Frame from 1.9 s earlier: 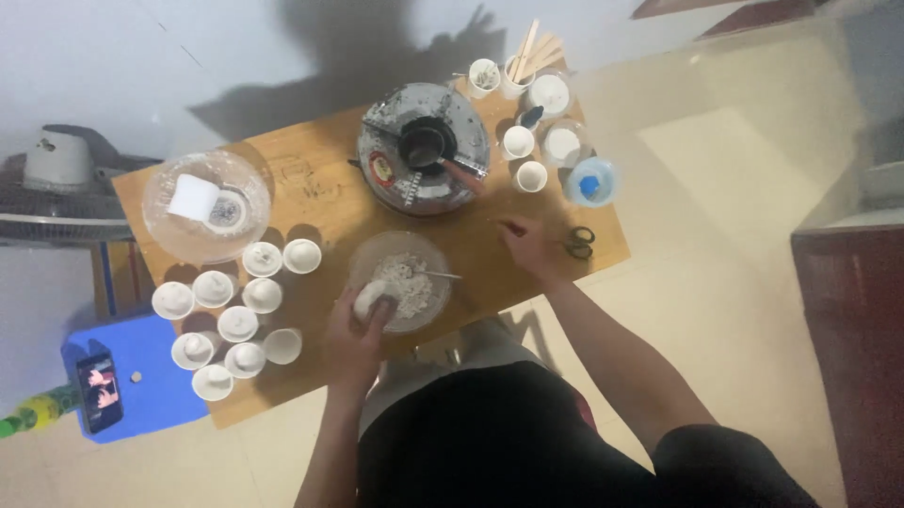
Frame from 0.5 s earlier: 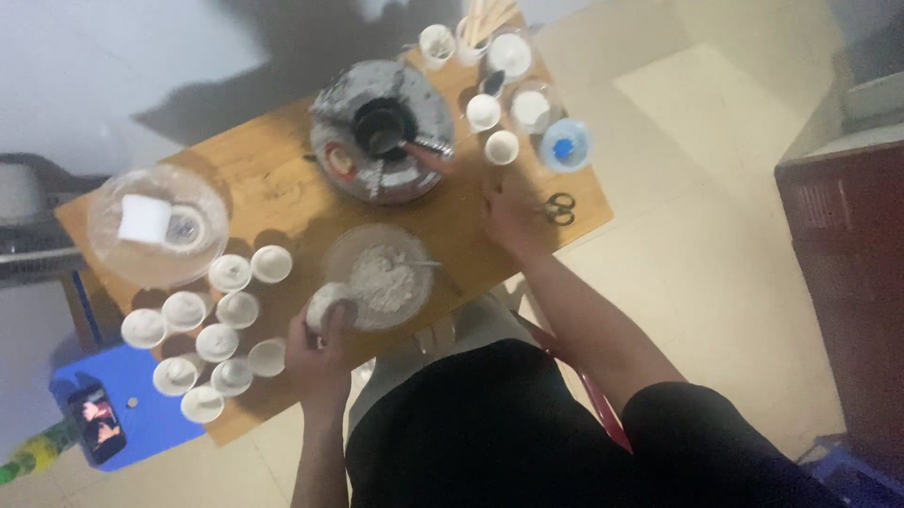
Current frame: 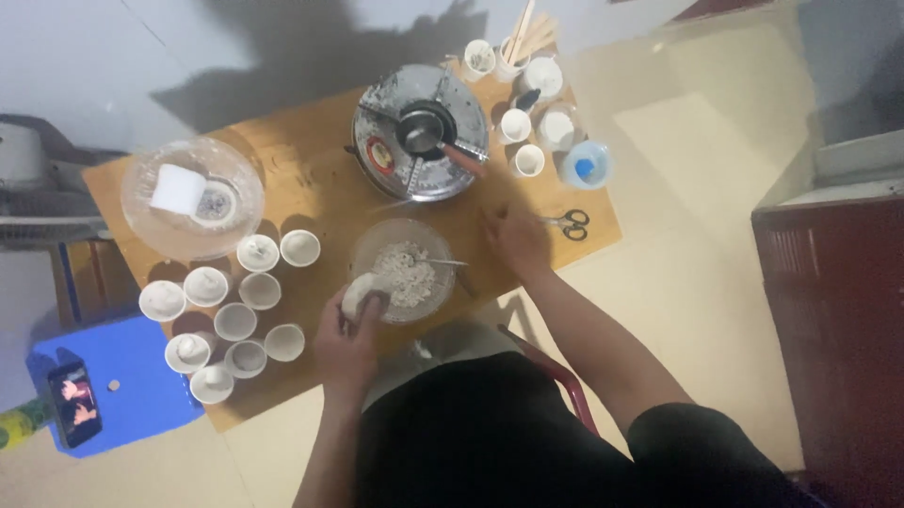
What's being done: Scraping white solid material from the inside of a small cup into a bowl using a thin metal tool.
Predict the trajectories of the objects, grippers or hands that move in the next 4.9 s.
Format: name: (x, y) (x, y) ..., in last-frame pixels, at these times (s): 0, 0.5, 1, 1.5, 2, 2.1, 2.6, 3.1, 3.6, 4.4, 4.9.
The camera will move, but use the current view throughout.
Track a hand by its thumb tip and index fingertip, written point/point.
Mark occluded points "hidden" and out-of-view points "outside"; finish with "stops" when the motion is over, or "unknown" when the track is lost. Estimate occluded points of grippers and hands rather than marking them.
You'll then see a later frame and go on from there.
white cup-shaped solid piece: (363, 295) (395, 289) (415, 301) (372, 308) (371, 294) (369, 293) (389, 281) (397, 285) (369, 289) (384, 288) (393, 289)
metal spoon: (444, 262) (444, 262) (430, 272) (419, 269) (429, 268) (431, 268) (441, 267) (441, 267) (441, 267) (441, 269) (444, 274)
left hand: (379, 301)/(352, 291) (408, 289)/(388, 292) (427, 292)/(406, 291) (381, 305)/(362, 304) (387, 295)/(367, 300) (385, 292)/(363, 302) (399, 270)/(368, 275) (407, 274)/(373, 282) (380, 286)/(351, 287) (399, 295)/(384, 286) (407, 296)/(380, 287)
right hand: (492, 240)/(493, 227) (499, 216)/(500, 209) (434, 273)/(436, 269) (417, 279)/(418, 269) (420, 285)/(428, 283) (421, 288)/(423, 286) (508, 231)/(499, 212) (503, 228)/(492, 215) (488, 235)/(491, 244) (441, 281)/(444, 266) (437, 275)/(443, 269)

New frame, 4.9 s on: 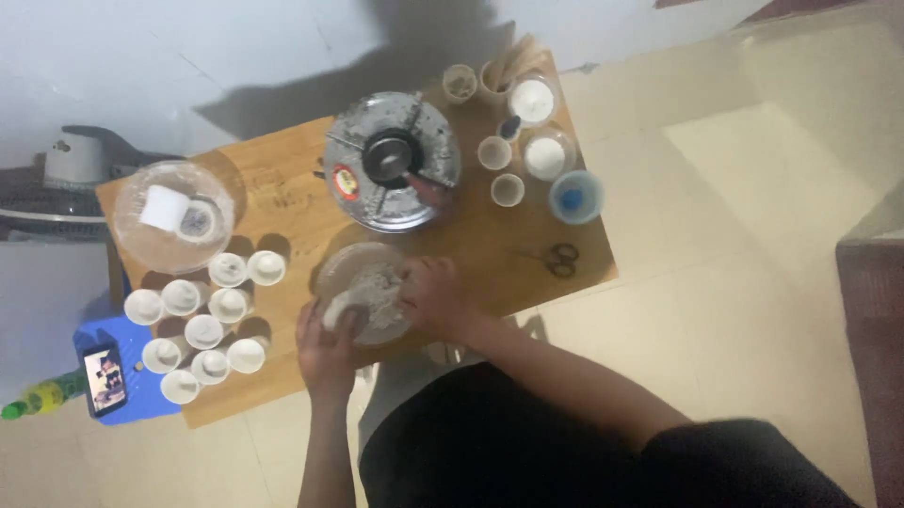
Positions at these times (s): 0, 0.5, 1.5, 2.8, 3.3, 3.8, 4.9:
white cup-shaped solid piece: (343, 310) (345, 311) (405, 288) (384, 288) (384, 292) (417, 288) (431, 276)
clear plastic bowl of white scrapings: (367, 292) (367, 292) (432, 279) stops
thin metal scraping tool: hidden hidden (497, 264) (511, 249) (497, 233) (505, 235) (470, 260)
metal spoon: (401, 298) (475, 272) stops
left hand: (356, 318)/(331, 307) (355, 303)/(331, 302) (408, 286)/(389, 275) (395, 294)/(383, 296) (383, 301)/(380, 282) (417, 292)/(418, 278) (429, 272)/(430, 266)
right hand: (394, 298)/(404, 292) (445, 265)/(441, 257) (503, 286)/(515, 293) (489, 288)/(494, 285) (490, 247)/(511, 238) (501, 250)/(509, 241) (481, 260)/(469, 265)

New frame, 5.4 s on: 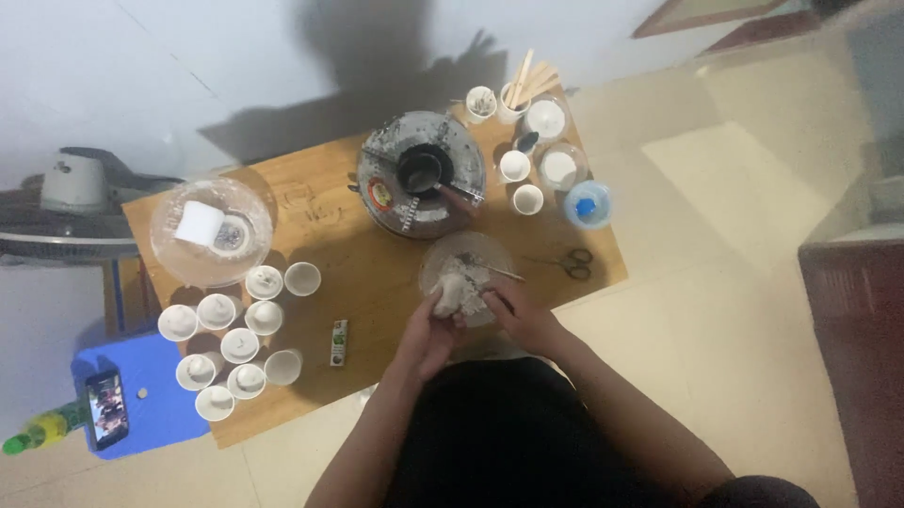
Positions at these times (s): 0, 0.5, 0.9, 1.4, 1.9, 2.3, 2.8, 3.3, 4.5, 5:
white cup-shaped solid piece: (451, 294) (470, 289) (489, 288) (482, 297) (462, 284) (459, 274) (465, 276) (452, 288) (455, 287) (461, 289)
thin metal scraping tool: (494, 295) (485, 297) (494, 279) (509, 281) (486, 279) (481, 272) (483, 267) (473, 289) (469, 276) (472, 285)
left hand: (442, 288)/(455, 293) (464, 282)/(474, 301) (483, 275)/(485, 277) (477, 288)/(465, 288) (480, 291)/(451, 273) (471, 294)/(456, 280) (482, 295)/(448, 252) (466, 292)/(444, 260) (469, 295)/(464, 300) (478, 292)/(474, 301)
right hand: (485, 292)/(479, 296) (486, 292)/(493, 300) (504, 280)/(514, 296) (509, 282)/(515, 289) (478, 280)/(472, 276) (474, 270)/(478, 303) (479, 259)/(471, 280) (474, 290)/(477, 311) stops

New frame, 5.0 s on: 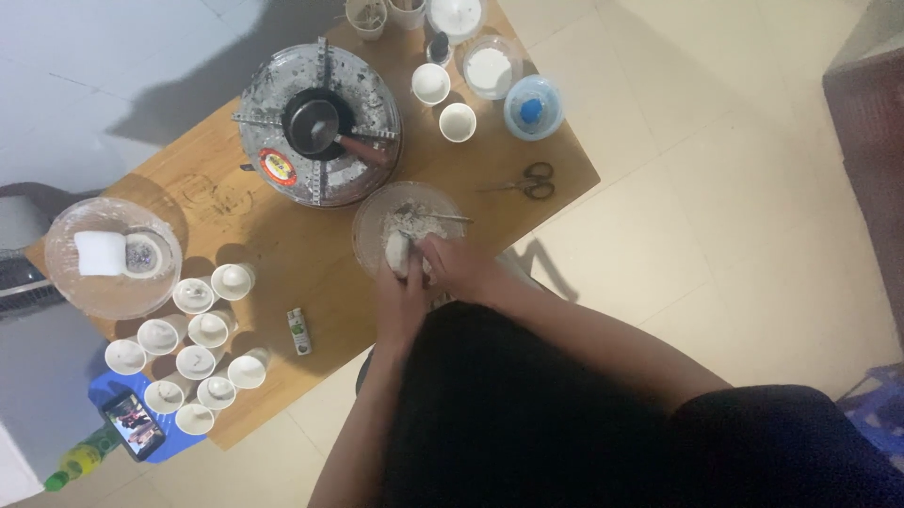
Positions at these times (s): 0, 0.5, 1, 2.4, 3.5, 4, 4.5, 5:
thin metal scraping tool: (415, 241) hidden hidden (401, 244) stops

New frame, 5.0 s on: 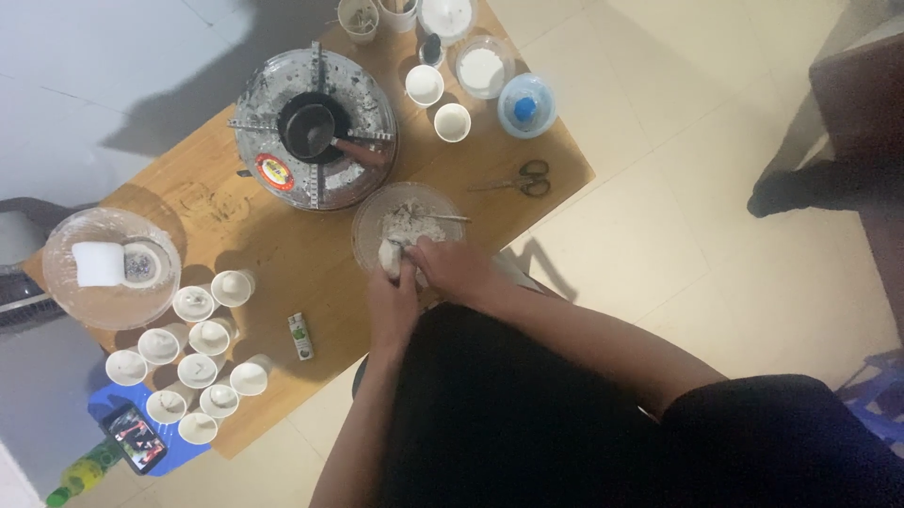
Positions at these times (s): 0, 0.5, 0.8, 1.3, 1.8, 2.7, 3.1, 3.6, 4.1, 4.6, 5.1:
left hand: (405, 258)/(410, 265) (404, 257)/(412, 265) (402, 259)/(408, 270) (408, 254)/(413, 266) (408, 254)/(417, 269) (410, 262)/(402, 273) (406, 266)/(402, 276) (408, 266)/(401, 277) (404, 261)/(398, 277) (406, 262)/(401, 275) (399, 257)/(384, 245)
right hand: (410, 247)/(430, 261) (413, 247)/(429, 263) (407, 250)/(422, 268) (411, 248)/(428, 268) (410, 247)/(431, 264) (414, 250)/(434, 266) (410, 249)/(429, 268) (409, 246)/(431, 261) (411, 256)/(432, 266) (408, 245)/(428, 260) (417, 226)/(429, 249)

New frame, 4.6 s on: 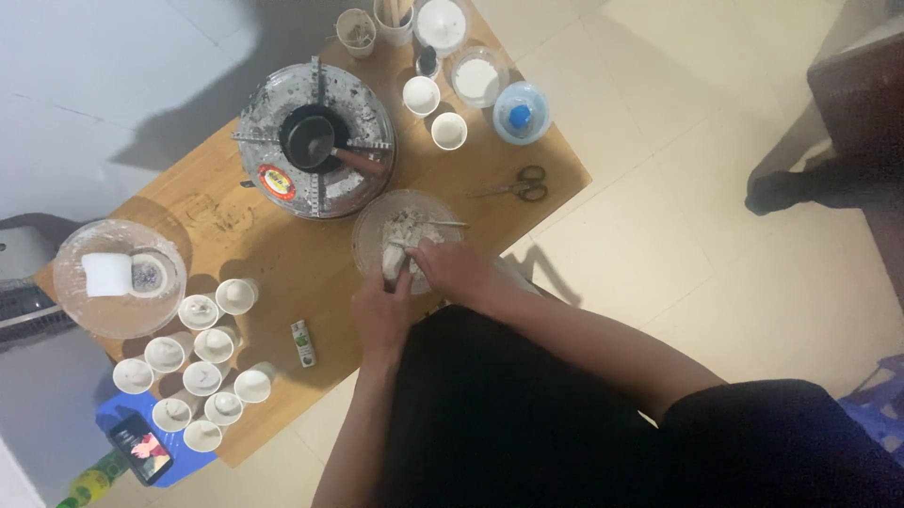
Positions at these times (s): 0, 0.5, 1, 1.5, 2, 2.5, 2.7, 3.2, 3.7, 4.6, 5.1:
left hand: (406, 268)/(400, 281) (399, 263)/(383, 252) (399, 257)/(383, 251) (403, 256)/(389, 257) (391, 267)/(383, 259) (394, 272)/(386, 260) (401, 272)/(391, 257) (401, 270)/(392, 258) (399, 271)/(392, 263) (389, 269)/(381, 257) (397, 268)/(388, 255)
right hand: (407, 252)/(428, 266) (416, 233)/(429, 255) (408, 242)/(426, 261) (409, 247)/(427, 263) (415, 249)/(433, 268) (415, 246)/(431, 270) (418, 243)/(436, 270) (420, 250)/(436, 274) (420, 254)/(437, 268) (425, 256)/(434, 260) (407, 248)/(428, 273)

